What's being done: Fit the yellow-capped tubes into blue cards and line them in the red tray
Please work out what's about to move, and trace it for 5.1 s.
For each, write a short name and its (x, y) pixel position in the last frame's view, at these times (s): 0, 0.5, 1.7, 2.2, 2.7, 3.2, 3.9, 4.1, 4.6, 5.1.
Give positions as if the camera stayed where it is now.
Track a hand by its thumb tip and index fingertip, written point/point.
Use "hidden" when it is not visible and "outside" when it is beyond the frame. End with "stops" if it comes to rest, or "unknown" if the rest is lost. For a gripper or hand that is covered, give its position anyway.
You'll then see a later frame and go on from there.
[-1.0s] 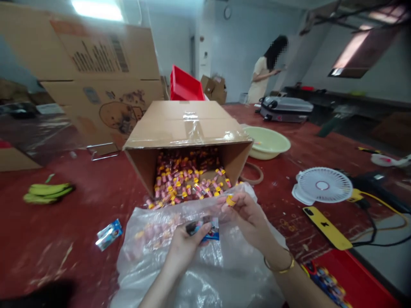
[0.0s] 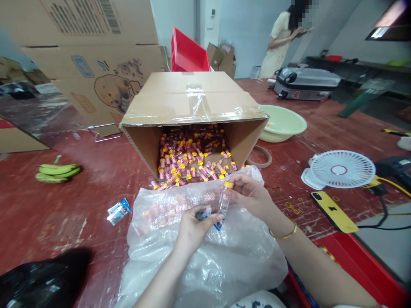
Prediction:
stack of blue cards: (210, 217) (211, 209) (210, 208) (212, 209) (205, 203) (207, 204) (209, 207) (208, 201) (206, 199) (207, 198)
yellow-capped tube: (225, 197) (222, 208) (364, 285) hidden hidden hidden hidden hidden hidden hidden
yellow-capped tube: hidden hidden hidden hidden hidden (231, 170) (219, 192) (219, 202) (222, 202) (223, 202)
left hand: (223, 215)/(216, 212) (223, 197)/(226, 199) (218, 208)/(220, 201) (222, 202)/(218, 199) (215, 201)/(214, 198) (218, 201)/(218, 202) (223, 201)/(223, 200) (223, 190)/(225, 191) (225, 198)/(226, 195) (226, 198)/(226, 197)
right hand: (227, 193)/(229, 188) (218, 237)/(218, 197) (368, 270)/(374, 277) (344, 271)/(365, 272) unknown

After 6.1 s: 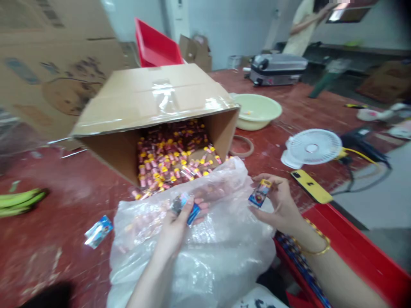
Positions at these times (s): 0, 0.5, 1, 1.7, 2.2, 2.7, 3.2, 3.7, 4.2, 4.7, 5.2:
stack of blue cards: (185, 208) (188, 206) (189, 206) (176, 211) (183, 207) (190, 209) stops
yellow-capped tube: (260, 193) (335, 249) hidden hidden hidden hidden hidden hidden hidden hidden hidden
yellow-capped tube: hidden hidden hidden (197, 172) (197, 185) (200, 184) (198, 195) (199, 188) (203, 185) (201, 189) (199, 194)
left hand: (193, 198)/(198, 200) (204, 202)/(199, 209) (202, 200)/(200, 200) (194, 207)/(192, 209) (202, 205)/(196, 211) (204, 206)/(201, 204) (207, 207)/(203, 207) (207, 215)/(202, 210) (205, 211)/(201, 215) (204, 208)/(203, 211) (207, 210)/(203, 215)
right hand: (250, 205)/(263, 183) (331, 240)/(338, 245) (312, 208)/(315, 204) (194, 168)/(195, 161) (203, 185)/(203, 181) (200, 181)/(208, 175) (195, 192)/(203, 188) (202, 188)/(205, 185) (204, 184)/(210, 180) (204, 187)/(207, 184) (200, 194)/(204, 190)

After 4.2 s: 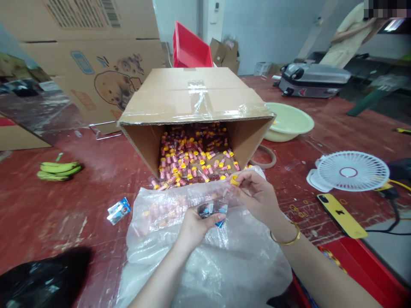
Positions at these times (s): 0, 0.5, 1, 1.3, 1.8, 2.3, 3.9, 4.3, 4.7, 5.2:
stack of blue cards: (213, 212) (213, 213) (213, 211) (210, 214) (211, 211) (213, 214) (222, 211) (221, 210) (212, 209) (208, 211)
yellow-capped tube: (230, 189) (227, 192) (225, 196) (227, 197) (229, 196) (225, 210) outside hidden hidden hidden
yellow-capped tube: hidden hidden hidden hidden hidden hidden hidden hidden (228, 160) (234, 182)
left hand: (225, 215)/(219, 218) (225, 211)/(222, 215) (228, 214)/(222, 219) (226, 207)/(223, 199) (224, 203)/(226, 202) (226, 200)/(232, 203) (235, 207)/(228, 205) (237, 209)/(228, 207) (225, 202)/(222, 200) (228, 214)/(219, 216)
right hand: (231, 188)/(238, 185) (230, 191)/(234, 188) (226, 197)/(231, 194) (230, 189)/(235, 188) (237, 191)/(241, 192) (230, 196)/(231, 196) (360, 307)/outside (359, 289)/(381, 287) (227, 164)/(226, 165) (236, 181)/(239, 172)

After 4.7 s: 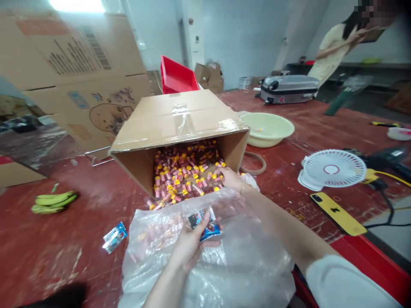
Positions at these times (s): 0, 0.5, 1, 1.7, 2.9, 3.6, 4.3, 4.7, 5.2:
stack of blue cards: (204, 223) (200, 226) (203, 231) (209, 222) hidden (204, 228) (209, 232) stops
yellow-capped tube: (219, 172) (219, 195) (213, 210) (222, 223) hidden hidden hidden hidden hidden
yellow-capped tube: hidden hidden hidden hidden hidden (214, 174) (226, 209) stops
left hand: (214, 215)/(214, 213) (218, 227)/(210, 230) (217, 224)/(217, 226) (227, 220)/(228, 217) unknown
right hand: (218, 176)/(218, 176) (221, 193)/(223, 184) (213, 207)/(217, 205) (216, 247)/(220, 212) (362, 300)/(389, 293) (214, 175)/(213, 172) (231, 214)/(232, 208) (229, 217)/(229, 211) (227, 212)/(229, 206)

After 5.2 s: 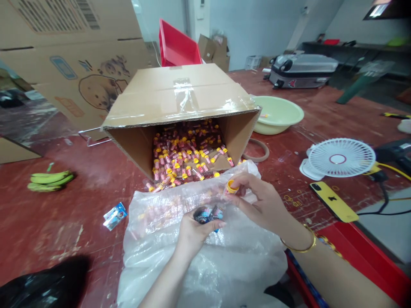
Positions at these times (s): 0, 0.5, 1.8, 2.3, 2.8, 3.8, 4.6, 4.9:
stack of blue cards: (208, 216) (206, 214) hidden (218, 205) (205, 208) (212, 210) (219, 214) (224, 211)
yellow-capped tube: (227, 192) (221, 206) outside hidden hidden hidden hidden hidden
yellow-capped tube: hidden hidden hidden hidden hidden (227, 186) (234, 198) (246, 204)
left hand: (228, 223)/(217, 217) (221, 205)/(224, 206) unknown
right hand: (230, 196)/(232, 190) (225, 199)/(227, 196) (383, 300)/(395, 306) (339, 237)/(347, 232) (208, 162)/(212, 165) (230, 187)/(233, 183) (237, 200)/(232, 191) (244, 200)/(245, 196)

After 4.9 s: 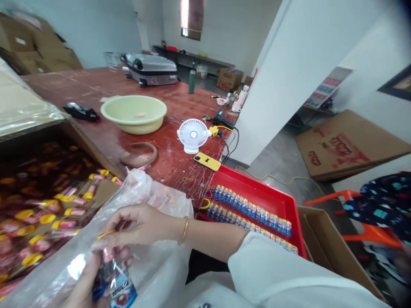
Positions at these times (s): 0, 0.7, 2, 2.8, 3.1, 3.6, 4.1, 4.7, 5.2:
stack of blue cards: (96, 278) (71, 305) (61, 307) (70, 291) (74, 286) (79, 277) outside outside outside
yellow-capped tube: (108, 252) (84, 266) (93, 279) (255, 200) (251, 207) hidden hidden hidden hidden
left hand: (109, 244)/(114, 241) (97, 279)/(105, 280) (85, 283)/(96, 286) unknown
right hand: (91, 258)/(109, 239) (77, 252)/(96, 240) outside/(80, 268) (250, 207)/(256, 197) (248, 206)/(251, 203) (224, 198)/(226, 184) (73, 206)/(78, 198) (6, 297)/(0, 277) outside

